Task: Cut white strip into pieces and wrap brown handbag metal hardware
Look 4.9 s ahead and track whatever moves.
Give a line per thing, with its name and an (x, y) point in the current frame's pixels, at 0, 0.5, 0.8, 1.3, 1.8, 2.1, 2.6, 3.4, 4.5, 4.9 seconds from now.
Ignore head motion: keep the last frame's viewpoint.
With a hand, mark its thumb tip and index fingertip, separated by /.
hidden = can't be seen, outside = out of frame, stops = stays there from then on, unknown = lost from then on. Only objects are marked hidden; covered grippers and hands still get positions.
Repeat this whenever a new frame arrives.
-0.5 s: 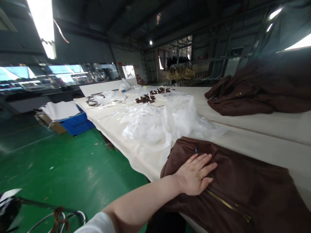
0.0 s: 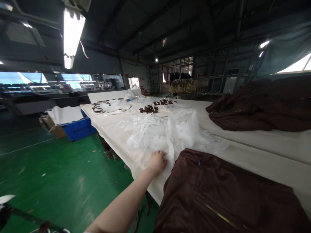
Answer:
white wrapping strip: (163, 159) outside outside outside outside outside outside outside outside outside
left hand: (165, 160)/(165, 157) outside outside outside outside outside outside outside outside outside

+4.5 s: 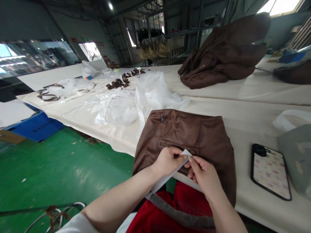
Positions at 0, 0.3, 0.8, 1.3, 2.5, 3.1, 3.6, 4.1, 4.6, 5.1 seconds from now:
white wrapping strip: (175, 167) (185, 155) (188, 156) (187, 157) (184, 156) (187, 159) (186, 160) (185, 161) (186, 167) (185, 165)
left hand: (187, 156)/(189, 163) (185, 155)/(187, 162) (186, 166)/(187, 155) (180, 163)/(186, 156) (181, 160)/(180, 166) (185, 163)/(185, 170) (184, 164)/(185, 172) (183, 165)/(186, 172) (186, 168)/(183, 175) (185, 165)/(191, 176)
right hand: (188, 157)/(186, 166) (189, 157)/(185, 163) (188, 156)/(185, 162) (189, 158)/(187, 167) outside unknown

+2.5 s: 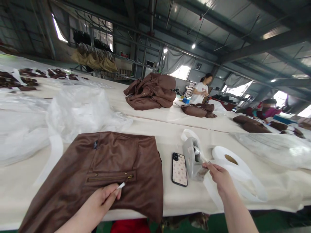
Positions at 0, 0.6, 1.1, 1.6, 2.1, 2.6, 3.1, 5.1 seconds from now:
white wrapping strip: (121, 186) (124, 188) (123, 190) (122, 191) (121, 199) (121, 196) (123, 194) (137, 220)
left hand: (117, 192)/(115, 201) (121, 194)/(120, 204) (120, 196)/(121, 206) (119, 197)/(122, 206) (121, 200)/(117, 211) (120, 196)/(126, 208) (112, 213)/(122, 189) outside

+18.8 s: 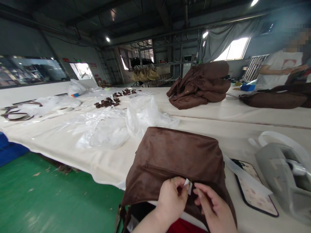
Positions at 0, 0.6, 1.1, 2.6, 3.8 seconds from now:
left hand: (186, 185)/(191, 193) (186, 186)/(193, 192) (185, 184)/(190, 190) (181, 186)/(188, 187) (187, 189)/(185, 189)
right hand: (198, 193)/(193, 189) (191, 183)/(190, 190) (192, 184)/(189, 193) (189, 188)/(190, 198) unknown

